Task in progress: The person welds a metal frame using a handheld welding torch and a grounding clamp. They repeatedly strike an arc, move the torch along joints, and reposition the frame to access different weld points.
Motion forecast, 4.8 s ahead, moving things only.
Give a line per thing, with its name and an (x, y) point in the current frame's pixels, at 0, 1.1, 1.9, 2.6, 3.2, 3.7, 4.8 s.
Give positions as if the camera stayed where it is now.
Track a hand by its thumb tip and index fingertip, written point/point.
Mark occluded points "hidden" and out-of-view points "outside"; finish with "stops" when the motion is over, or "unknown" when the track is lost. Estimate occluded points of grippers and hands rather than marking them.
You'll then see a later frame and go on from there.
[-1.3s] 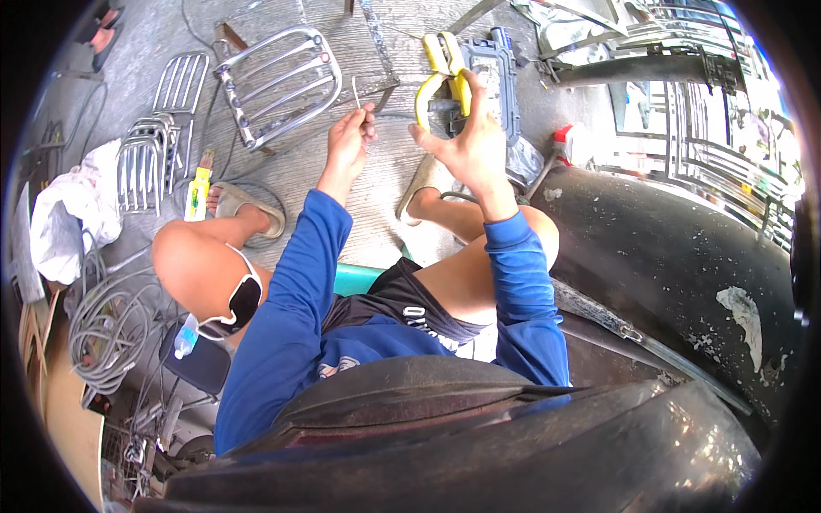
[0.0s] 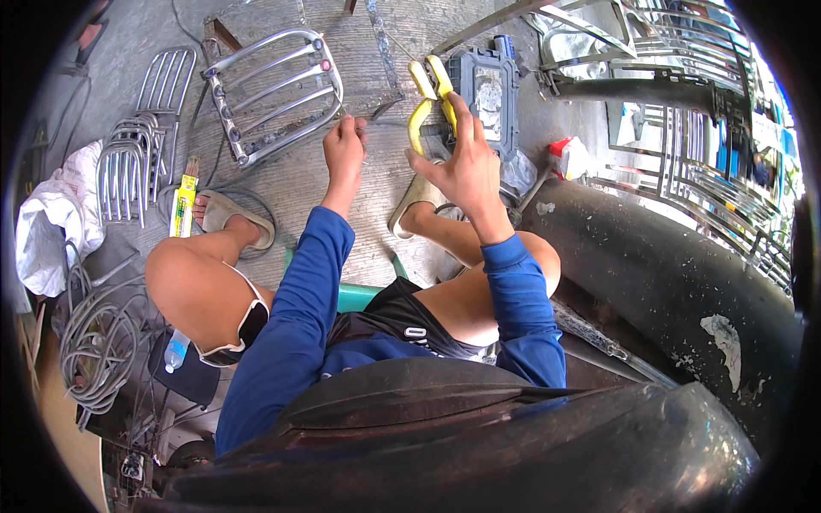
yellow welding electrode holder: (434, 97) (415, 97) (423, 76) (473, 71) (440, 95) (443, 89) (468, 101)
right hand: (414, 156)/(456, 93) (412, 155)/(438, 87) (402, 134)/(443, 69) (438, 106)/(497, 67) (408, 139)/(450, 77) (403, 136)/(452, 76) (429, 162)/(491, 99)

